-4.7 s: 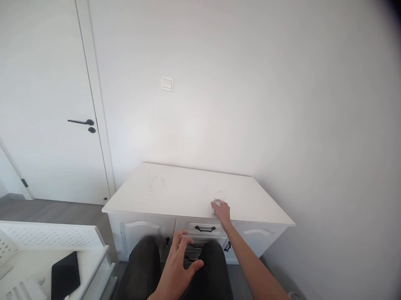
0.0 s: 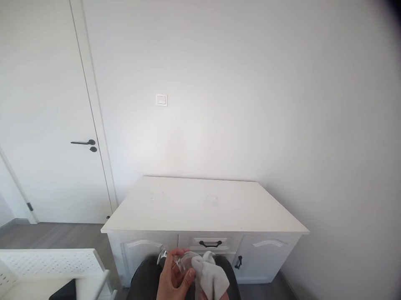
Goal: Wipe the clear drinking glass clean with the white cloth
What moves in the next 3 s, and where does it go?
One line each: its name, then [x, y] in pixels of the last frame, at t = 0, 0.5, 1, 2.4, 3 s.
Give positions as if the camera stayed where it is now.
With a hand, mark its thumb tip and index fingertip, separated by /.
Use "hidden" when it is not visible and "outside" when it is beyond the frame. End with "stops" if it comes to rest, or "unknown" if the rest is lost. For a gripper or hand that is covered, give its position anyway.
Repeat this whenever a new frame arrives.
clear stemmed drinking glass: [182, 262] [188, 266] [204, 260] [208, 279] [205, 283]
white cloth: hidden hidden [213, 270] [213, 280] [212, 286]
left hand: [195, 268]/[184, 256] [196, 285]/[192, 264] [201, 276]/[192, 251] [207, 293]/[198, 297] [202, 297]/[197, 298]

